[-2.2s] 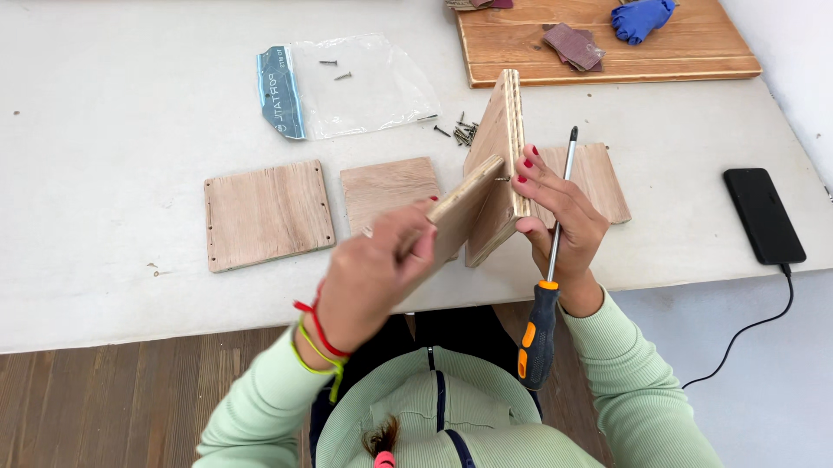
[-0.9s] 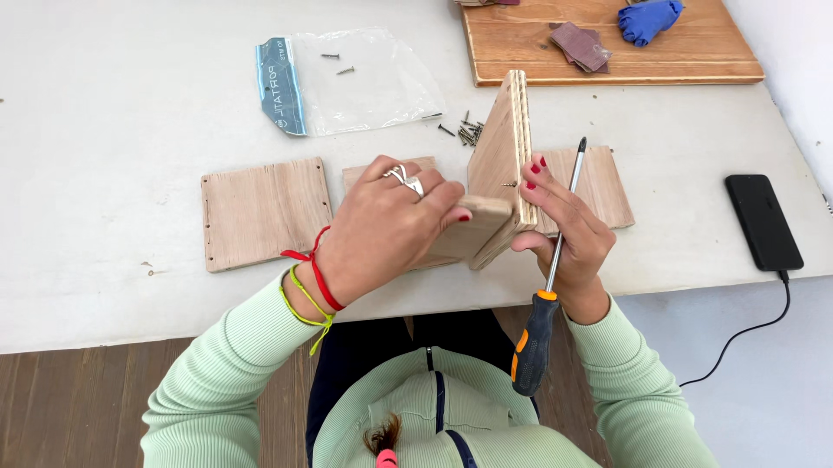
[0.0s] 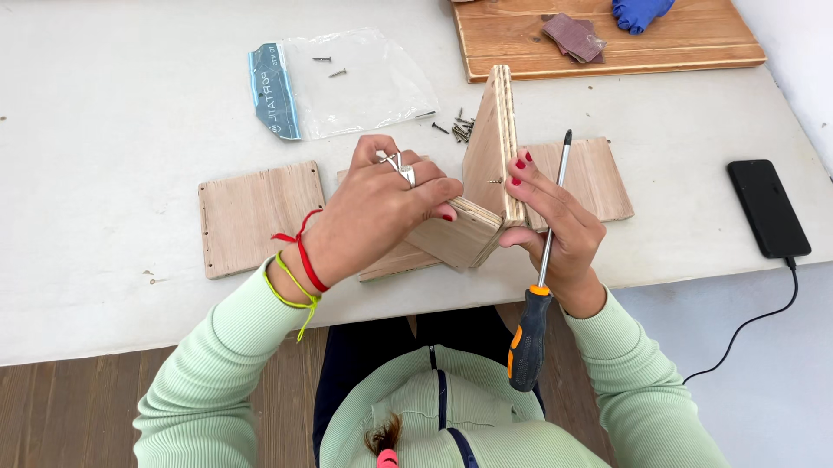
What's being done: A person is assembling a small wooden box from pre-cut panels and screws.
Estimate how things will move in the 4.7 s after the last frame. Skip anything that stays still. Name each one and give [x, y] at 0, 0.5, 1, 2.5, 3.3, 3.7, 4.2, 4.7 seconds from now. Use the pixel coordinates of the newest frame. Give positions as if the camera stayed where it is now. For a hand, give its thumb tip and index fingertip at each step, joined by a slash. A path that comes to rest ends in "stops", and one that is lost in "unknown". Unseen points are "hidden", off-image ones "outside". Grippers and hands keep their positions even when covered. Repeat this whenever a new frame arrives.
black and orange screwdriver: [540, 287] [538, 287] [536, 286] [568, 287] [566, 256] [550, 258] [582, 241] [583, 252]
small drilled plywood panel: [446, 227] [445, 228] [428, 231] [424, 221] [425, 226] [424, 228] [419, 224] [416, 222]
metal screw: [496, 181] [493, 181] [492, 180] [501, 182] [520, 177] [524, 176] [574, 155] [548, 165]
left hand: [456, 204]/[452, 187] [458, 208]/[458, 189] [419, 175]/[436, 168] [477, 217]/[527, 213] [448, 208]/[529, 206] [446, 209]/[528, 205] [443, 211]/[529, 200] [447, 187]/[515, 165]
right hand: [496, 245]/[508, 182] [493, 244]/[505, 184] [491, 242]/[501, 182] [529, 245]/[527, 179] [528, 176]/[532, 174] [532, 176]/[536, 173] [585, 157]/[584, 153] [559, 164]/[561, 166]

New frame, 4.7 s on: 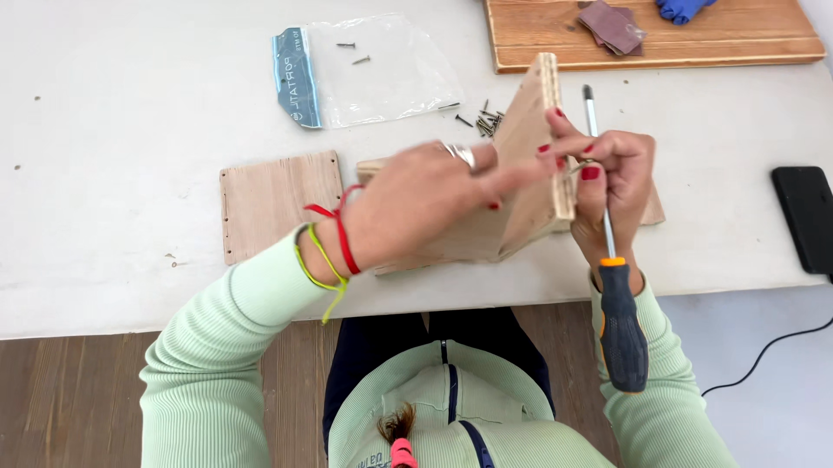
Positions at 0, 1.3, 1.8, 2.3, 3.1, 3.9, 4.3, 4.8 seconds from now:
black and orange screwdriver: [612, 260] [611, 245] outside outside [699, 148] [710, 181] [727, 200] [686, 192]
large drilled plywood panel: [534, 156] [589, 126] [722, 199] [726, 258] [573, 201] [592, 213] [579, 221] [580, 222]
small drilled plywood panel: [436, 218] [360, 72] stops
plain plywood panel with chipped edge: [647, 205] [647, 205] [647, 205] [638, 170] [483, 173] [477, 167] [491, 163] [541, 137]
metal screw: [579, 165] [595, 165] outside outside [648, 89] [678, 117] [696, 137] [649, 135]
left hand: [471, 184]/[544, 164] [337, 82]/[314, 53] [537, 132]/[543, 100] [580, 207]/[568, 136] [516, 184]/[506, 158] [493, 176]/[485, 157] [465, 168]/[460, 158] [450, 118]/[463, 104]
right hand: [592, 165]/[593, 167] [616, 159]/[604, 158] outside outside [638, 100]/[638, 106] [679, 125]/[672, 126] [686, 148]/[683, 149] [650, 143]/[653, 142]

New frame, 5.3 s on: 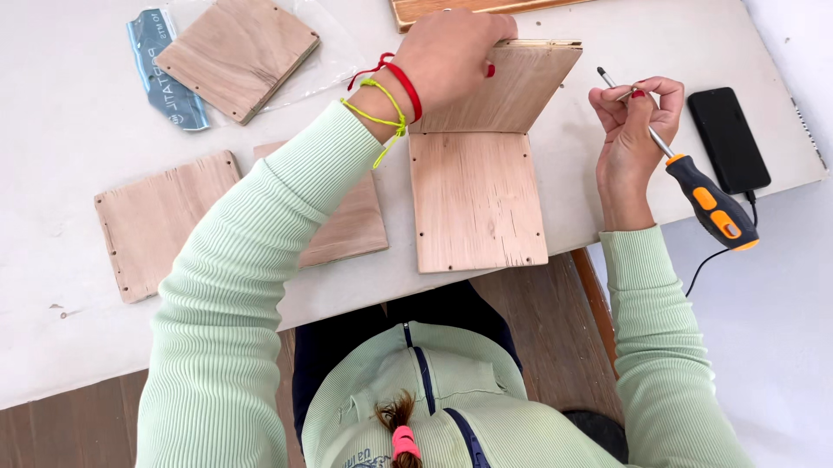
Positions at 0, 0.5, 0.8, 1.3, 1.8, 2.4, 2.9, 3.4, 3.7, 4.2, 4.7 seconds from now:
black and orange screwdriver: [674, 160] [661, 154] [664, 151] [646, 157] [640, 160] [590, 170] [538, 153] [534, 161] [519, 152] [506, 153] [580, 125]
plain plywood panel with chipped edge: [495, 88] [511, 80] [518, 79] [501, 138] [486, 146] [518, 57] [486, 52] [382, 85] [324, 133] [324, 171] [312, 160]
metal screw: [626, 94] [609, 93] [608, 87] [592, 94] [586, 100] [554, 114] [529, 125] [527, 124] [510, 120] [498, 124] [496, 120]
left hand: [479, 62]/[500, 52] [480, 66]/[503, 49] [488, 67]/[526, 25] [486, 185]/[502, 169] [477, 214]/[505, 185] [484, 89]/[488, 64] [456, 63]/[456, 49] [382, 70]/[377, 51] [320, 106]/[325, 105] [317, 153]/[313, 123] [443, 144]/[437, 101]
right hand: [637, 95]/[644, 90] [621, 83]/[627, 79] [622, 70]/[620, 68] [608, 75]/[612, 78] [598, 86]/[601, 81] [553, 111]/[558, 105] [546, 118]/[545, 119] [543, 120]/[545, 121] [521, 119]/[524, 118] [505, 130]/[500, 127] [547, 92]/[509, 69]

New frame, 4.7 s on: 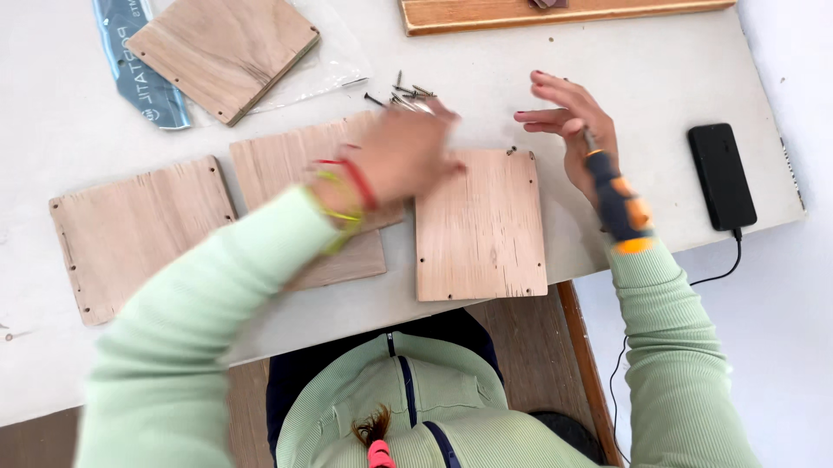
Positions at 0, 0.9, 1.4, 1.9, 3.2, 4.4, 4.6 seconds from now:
black and orange screwdriver: [600, 166] [490, 182] [474, 187] [517, 75] [414, 72] [401, 116] [401, 124]
large drilled plywood panel: [479, 225] [418, 231] [356, 249] [345, 257] [345, 257] [359, 252] [363, 247]
plain plywood panel with chipped edge: [306, 172] [261, 181] [187, 195] [177, 200] stops
plain plywood panel: [332, 254] [265, 234] [177, 242] [130, 316] stops
small drilled plywood panel: [143, 234] [108, 229] [25, 227] [18, 232] stops
metal screw: [512, 151] [427, 163] [374, 170] [381, 164] hidden [305, 221] [302, 230]
left hand: [449, 164]/[445, 118] [349, 266]/[360, 215] [286, 276]/[310, 216] [389, 107]/[409, 89] [425, 89]/[452, 65] [362, 256]/[325, 143] [358, 264]/[328, 168]
right hand: [571, 131]/[528, 97] [478, 124]/[463, 148] [455, 127]/[407, 134] [467, 67]/[446, 119] [484, 59]/outside [463, 69]/[410, 2] [461, 79]/[413, 14]

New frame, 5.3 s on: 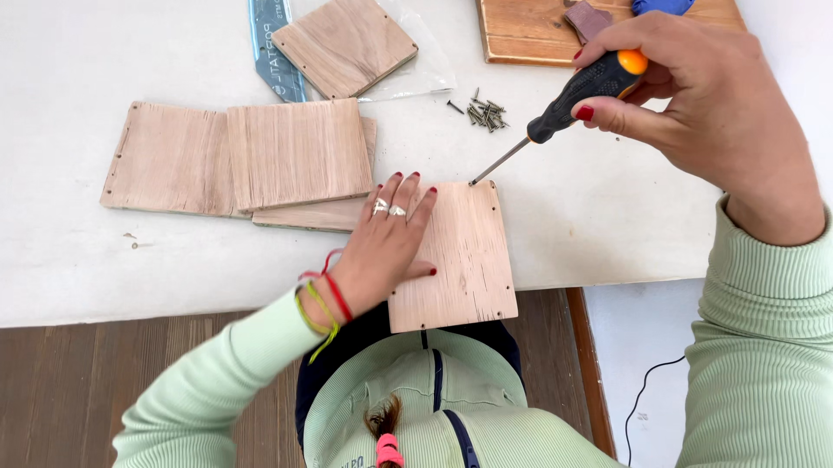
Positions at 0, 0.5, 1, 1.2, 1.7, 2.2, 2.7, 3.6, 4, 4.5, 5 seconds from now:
black and orange screwdriver: [538, 133] [539, 136] [544, 141] [547, 147] [554, 145] [654, 100] [564, 135] [546, 132] stops
large drilled plywood panel: [450, 256] [445, 258] [449, 260] [449, 255] [449, 256] [451, 258] [452, 250] [466, 232] [472, 223] [499, 212] [492, 217]
metal screw: [472, 183] [469, 190] [470, 190] [471, 186] [475, 183] [475, 187] [474, 181] [496, 157] hidden hidden hidden
left hand: [432, 279]/[429, 194] [406, 311]/[420, 300] [426, 325]/[441, 311] [423, 323]/[439, 311] [423, 323]/[434, 318] [426, 323]/[438, 316] [422, 322]/[431, 319] [436, 306]/[443, 299] [447, 300]/[456, 285] [362, 216]/[341, 167] [324, 209]/[341, 96]
right hand: [576, 110]/[584, 66] [573, 106]/[584, 72] [598, 134]/[592, 73] [617, 140]/[597, 79] [576, 146]/[627, 85] [756, 44]/[748, 41] [552, 168]/[543, 160] [509, 149]/[491, 155] [508, 151]/[499, 151] [541, 148]/[532, 143] [537, 150]/[528, 149]

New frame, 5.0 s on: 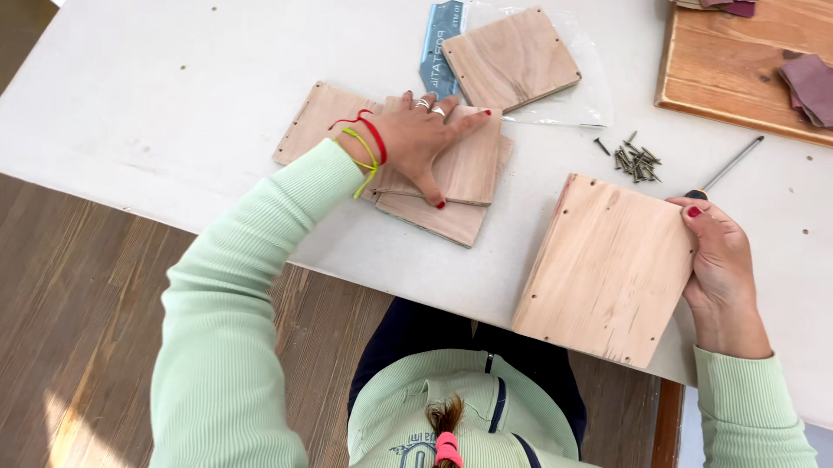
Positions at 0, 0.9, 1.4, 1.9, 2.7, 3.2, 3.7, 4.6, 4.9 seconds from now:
large drilled plywood panel: [607, 269] [608, 275] [608, 277] [613, 280] [627, 287] [633, 292] [634, 293] [637, 310] [628, 306]
plain plywood panel with chipped edge: [442, 153] [343, 60] stops
plain plywood panel: [445, 212] [445, 212] [445, 212] [445, 212] [484, 230] [480, 234] [498, 206] [511, 227] [503, 230]
left hand: [439, 211]/[487, 110] [380, 89]/[349, 19] [498, 90]/[474, 8] [449, 198]/[476, 103] [502, 287]/[553, 233] [454, 317]/[446, 197] [466, 262]/[467, 159] [467, 287]/[503, 180] [450, 259]/[466, 146]
right hand: [686, 212]/[675, 208] [687, 208]/[675, 207] [687, 210]/[675, 208] [691, 214]/[679, 210] [697, 216]/[684, 215] [703, 219]/[689, 215] [708, 221]/[692, 217] [703, 221]/[686, 219] [687, 215]/[672, 215]

